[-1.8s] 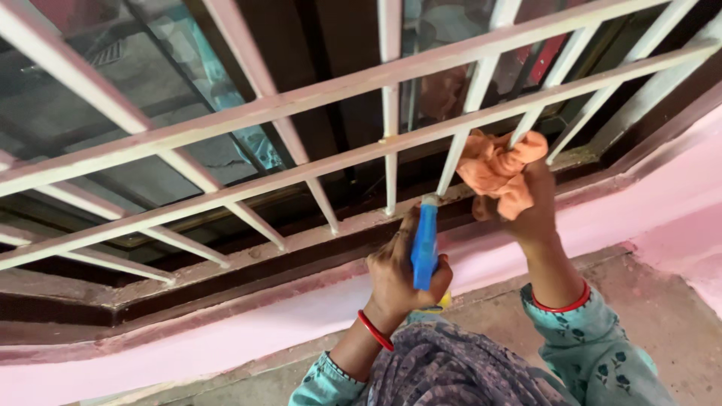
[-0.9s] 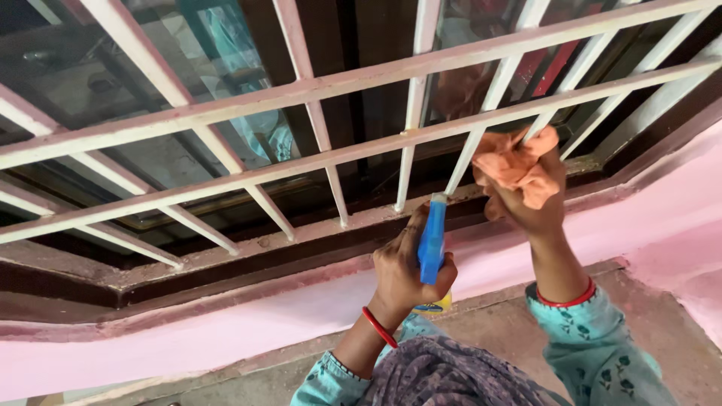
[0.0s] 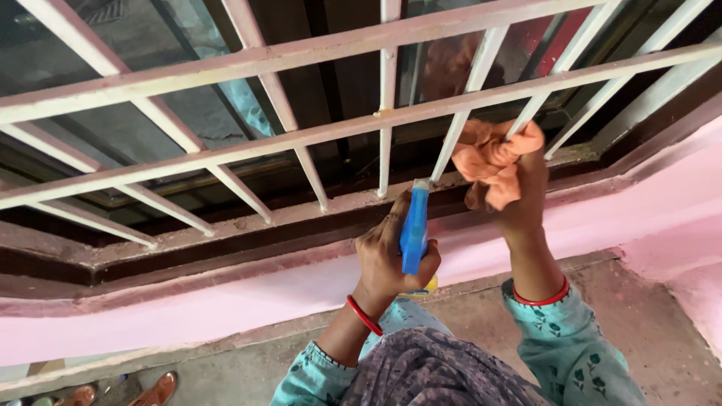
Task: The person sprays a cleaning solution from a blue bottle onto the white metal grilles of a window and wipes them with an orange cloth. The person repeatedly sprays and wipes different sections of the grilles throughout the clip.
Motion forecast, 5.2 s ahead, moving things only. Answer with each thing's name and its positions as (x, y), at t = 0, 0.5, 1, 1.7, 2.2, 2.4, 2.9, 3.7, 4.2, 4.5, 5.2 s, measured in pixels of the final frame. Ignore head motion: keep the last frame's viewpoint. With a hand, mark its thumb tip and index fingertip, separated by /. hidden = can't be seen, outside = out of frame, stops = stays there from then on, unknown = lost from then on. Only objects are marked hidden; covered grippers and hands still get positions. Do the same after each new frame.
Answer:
blue and yellow spray bottle: (414, 237) (421, 232) (415, 229) (413, 227) (410, 227) (409, 229) (417, 227) (343, 232) (367, 239) (376, 235) (380, 239)
orange cloth: (496, 158) (508, 143) (501, 147) (495, 153) (490, 151) (480, 159) (510, 179) (484, 137) (460, 159) (493, 133) (453, 182)
left hand: (428, 244)/(404, 188) (433, 240)/(409, 192) (428, 235)/(400, 192) (430, 229)/(398, 190) (428, 231)/(393, 191) (428, 232)/(393, 193) (435, 234)/(410, 185) (366, 237)/(338, 188) (380, 241)/(365, 194) (386, 239)/(376, 188) (392, 243)/(379, 188)
right hand: (466, 168)/(493, 141) (482, 147)/(503, 125) (483, 156)/(497, 129) (478, 162)/(500, 153) (484, 151)/(501, 139) (483, 161)/(490, 152) (471, 162)/(485, 158) (476, 140)/(494, 108) (448, 167)/(474, 127) (479, 152)/(500, 107) (431, 168)/(461, 147)

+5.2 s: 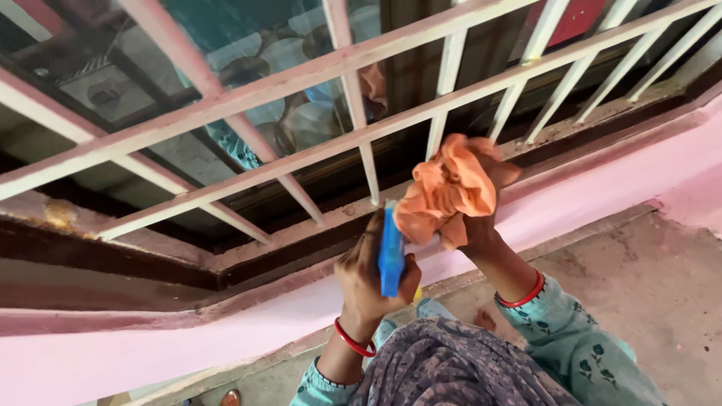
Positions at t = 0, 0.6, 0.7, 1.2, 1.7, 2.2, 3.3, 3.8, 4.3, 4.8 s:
blue and yellow spray bottle: (391, 256) (369, 258) (371, 257) (373, 256) stops
orange cloth: (449, 189) (440, 162) (441, 166) (449, 144) (457, 140) (448, 153) (453, 149) (448, 150) (464, 125) (447, 145)
left hand: (404, 257)/(381, 208) (386, 260)/(348, 214) stops
right hand: (426, 180)/(449, 155) (416, 176)/(433, 140) (418, 178)/(435, 141) (412, 151)/(428, 121) (434, 132)/(434, 132) (421, 161)/(430, 135) (425, 157)/(434, 117) (419, 160)/(426, 136) (442, 112)/(450, 84) (416, 163)/(429, 135)

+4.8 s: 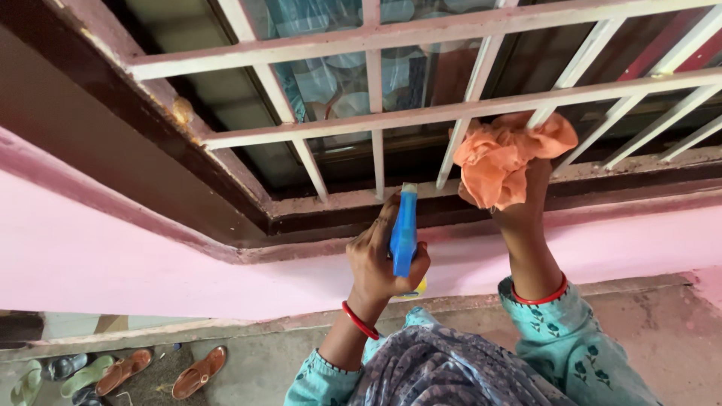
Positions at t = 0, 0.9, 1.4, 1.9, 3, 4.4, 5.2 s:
blue and yellow spray bottle: (404, 237) (393, 240) (398, 246) (379, 266) (334, 253) (335, 238) (350, 239)
orange cloth: (508, 155) (484, 181) (442, 197) (434, 204) (393, 179) (393, 150) (412, 149)
left hand: (418, 246)/(394, 196) (411, 247)/(387, 196) (413, 250)/(387, 204) (404, 258)/(374, 213) (354, 258)/(325, 214) (350, 242)/(324, 196) (365, 245)/(341, 199)
right hand: (470, 164)/(491, 140) (462, 188)/(484, 157) (436, 196)/(455, 161) (424, 222)/(445, 179) (380, 177)/(384, 147) (384, 157)/(389, 129) (402, 156)/(412, 128)

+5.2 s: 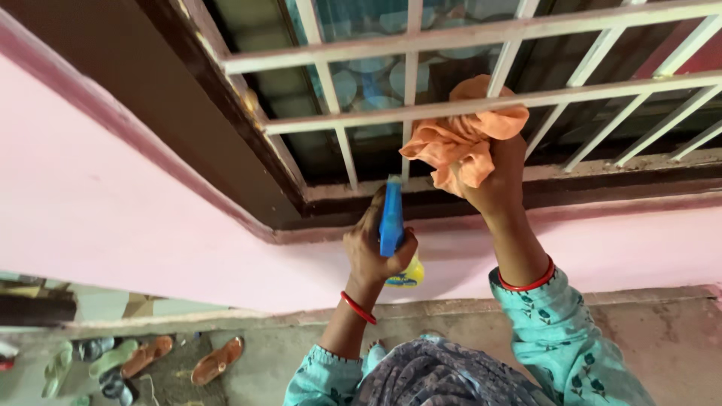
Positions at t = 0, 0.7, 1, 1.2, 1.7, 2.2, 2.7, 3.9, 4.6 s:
blue and yellow spray bottle: (391, 223) (399, 224) (403, 230) (403, 235) (402, 238) (407, 238) (408, 237) (393, 238) (383, 243)
orange cloth: (464, 135) (498, 185) (455, 148) (446, 169) (460, 148) (447, 173) (459, 155) (436, 176) (418, 177)
left hand: (406, 231)/(384, 184) (416, 229)/(398, 182) (420, 237)/(397, 189) (420, 240)/(400, 191) (417, 246)/(396, 194) (421, 243)/(399, 193) (422, 245)/(406, 193) (410, 244)/(387, 195) (401, 246)/(376, 198)
right hand: (453, 142)/(464, 114) (459, 191)/(474, 157) (445, 157)/(446, 135) (435, 174)/(436, 161) (461, 151)/(452, 146) (441, 184)/(438, 181) (451, 164)/(459, 165) (427, 193)/(427, 174) (416, 190)/(414, 178)

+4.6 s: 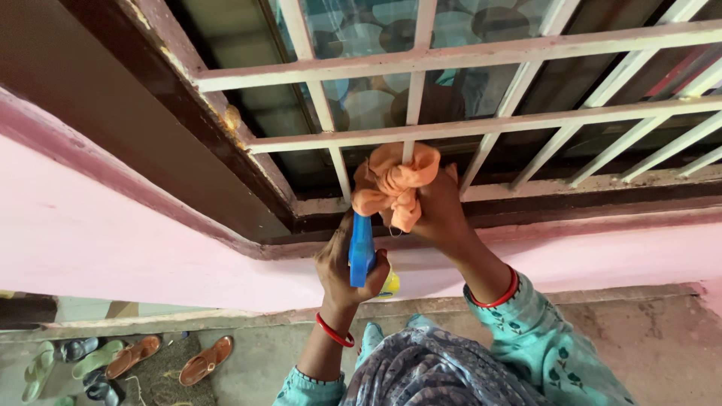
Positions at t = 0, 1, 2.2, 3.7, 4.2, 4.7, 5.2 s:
blue and yellow spray bottle: (361, 250) (363, 247) (377, 237) (406, 233) (396, 232) (400, 234) (403, 230)
orange cloth: (395, 183) (399, 186) (417, 167) (470, 162) (464, 167) (485, 145) (475, 157)
left hand: (379, 253)/(353, 205) (379, 250)/(355, 204) (391, 242)/(371, 194) (417, 240)/(396, 195) stops
right hand: (394, 196)/(392, 184) (392, 195)/(387, 177) (413, 181)/(414, 170) (430, 179)/(456, 159) (434, 175)/(449, 156) (460, 144)/(470, 126) (455, 170)/(465, 164)

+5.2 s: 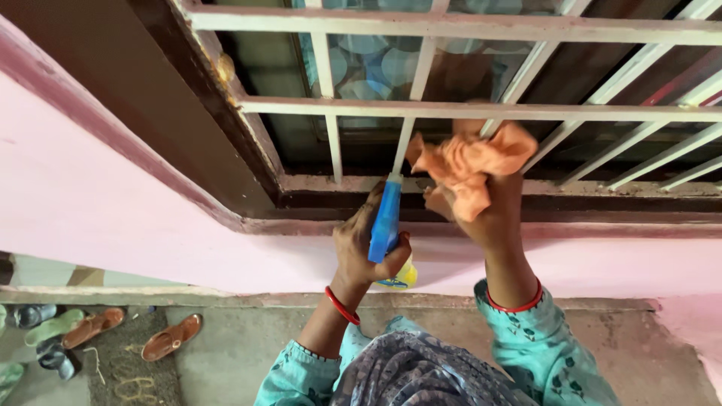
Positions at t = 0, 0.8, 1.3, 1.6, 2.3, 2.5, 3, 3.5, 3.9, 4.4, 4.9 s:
blue and yellow spray bottle: (386, 226) (383, 225) (374, 225) (373, 226) (375, 226) (374, 226) (373, 226) (368, 227) (376, 226) (382, 234) (386, 230)
orange cloth: (469, 161) (471, 144) (445, 164) (465, 136) (445, 165) (466, 136) (444, 159) (460, 135) (453, 158) (473, 142) (471, 158)
left hand: (401, 237)/(385, 187) (398, 236)/(383, 187) (392, 237)/(378, 185) (390, 238)/(379, 190) (391, 239)/(379, 187) (391, 238)/(377, 186) (389, 238)/(376, 183) (386, 240)/(377, 188) (394, 239)/(381, 185) (398, 245)/(386, 191) (402, 242)/(387, 186)
right hand: (447, 171)/(458, 166) (453, 150)/(463, 131) (423, 179)/(438, 161) (439, 144)/(454, 130) (434, 169)/(438, 157) (442, 133)/(459, 125) (433, 164)/(441, 143) (430, 148)/(449, 121) (438, 166)/(445, 153) (441, 154)/(462, 134) (447, 149)/(460, 157)

